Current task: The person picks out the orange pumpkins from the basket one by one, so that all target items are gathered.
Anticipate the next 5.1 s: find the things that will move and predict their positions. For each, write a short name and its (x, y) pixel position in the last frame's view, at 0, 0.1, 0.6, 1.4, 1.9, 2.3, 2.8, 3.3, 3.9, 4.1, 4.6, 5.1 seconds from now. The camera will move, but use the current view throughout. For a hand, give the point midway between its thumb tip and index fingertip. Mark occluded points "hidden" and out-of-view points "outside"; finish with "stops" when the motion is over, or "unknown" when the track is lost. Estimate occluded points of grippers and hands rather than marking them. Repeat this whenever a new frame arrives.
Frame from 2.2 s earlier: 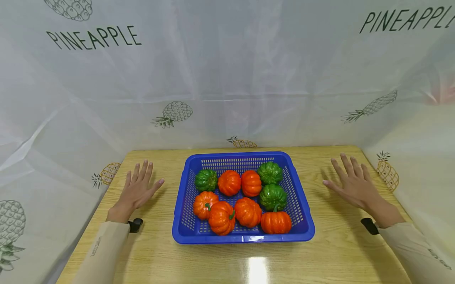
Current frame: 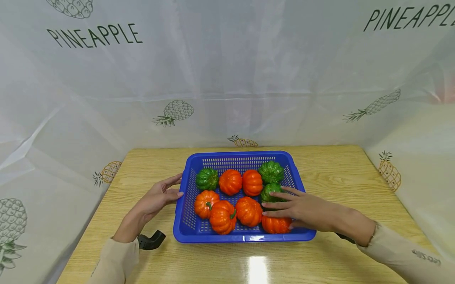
orange pumpkin: (277, 222) (277, 222) (277, 222) (281, 202) (303, 175) (323, 164) (321, 168) (316, 167) (314, 164) (315, 163) (317, 161) (321, 162)
right hand: (278, 226) (278, 226) (279, 226) (287, 203) (312, 175) (335, 166) (330, 168) (327, 167) (324, 163) (325, 164) (329, 164) (311, 161)

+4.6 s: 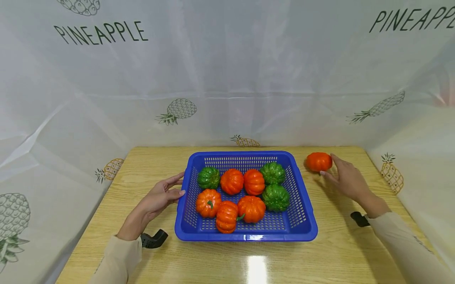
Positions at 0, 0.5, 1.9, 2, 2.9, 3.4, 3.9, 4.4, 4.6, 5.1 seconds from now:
orange pumpkin: (252, 209) (252, 209) (252, 209) (251, 209) (256, 204) (265, 196) (287, 183) (327, 167) (338, 166) (352, 166)
right hand: (331, 165) (314, 162) (252, 212) (252, 213) (257, 209) (265, 202) (287, 188) (332, 170) (341, 168) (357, 166)

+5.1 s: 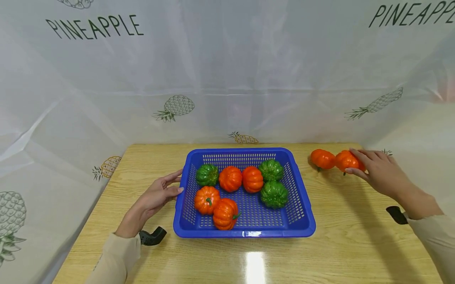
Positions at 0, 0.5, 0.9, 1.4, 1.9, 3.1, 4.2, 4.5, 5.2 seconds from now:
orange pumpkin: (252, 179) (252, 179) (252, 179) (252, 179) (252, 179) (252, 179) (252, 179) (255, 174) (303, 168)
right hand: (355, 162) (356, 164) (352, 164) (350, 163) (350, 161) (254, 182) (250, 183) (255, 177) (309, 169)

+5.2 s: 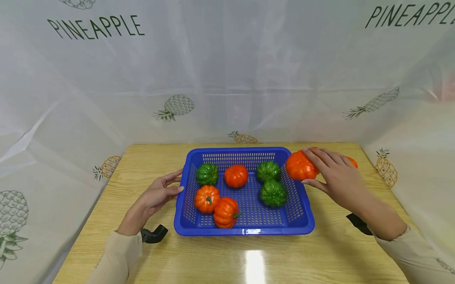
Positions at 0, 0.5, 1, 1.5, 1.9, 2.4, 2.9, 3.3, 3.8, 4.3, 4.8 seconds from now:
orange pumpkin: (302, 166) (344, 160) (364, 160) (376, 163) (375, 165) (372, 168) (370, 170) (369, 169) (374, 170) stops
right hand: (308, 167) (350, 161) (372, 159) (386, 160) (386, 162) (382, 165) (380, 167) (378, 167) (377, 163) (341, 152) (286, 160)

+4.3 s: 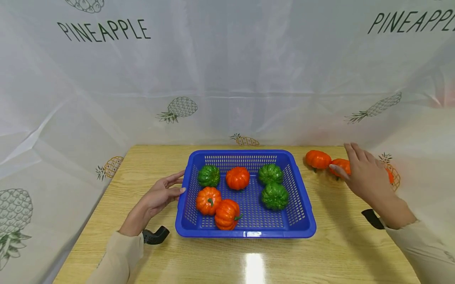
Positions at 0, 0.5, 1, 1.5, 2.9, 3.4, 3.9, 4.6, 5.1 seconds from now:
orange pumpkin: (237, 178) (237, 178) (237, 178) (237, 178) (252, 171) (294, 163) (324, 169) (321, 184) (318, 182)
right hand: (343, 156) (288, 163) (249, 177) (234, 182) (253, 174) (297, 167) (328, 175) (325, 189) (324, 187)

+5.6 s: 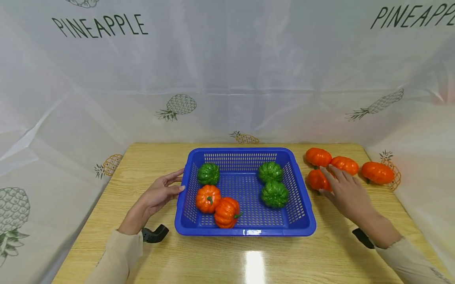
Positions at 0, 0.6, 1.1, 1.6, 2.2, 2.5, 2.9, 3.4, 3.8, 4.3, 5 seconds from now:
orange pumpkin: (227, 212) (227, 212) (227, 212) (227, 212) (234, 214) (241, 203) (262, 192) (307, 181) (333, 180) (351, 182) (352, 186)
right hand: (326, 182) (277, 180) (236, 190) (220, 203) (231, 212) (240, 205) (262, 193) (315, 182) (344, 182) (362, 185) (360, 186)

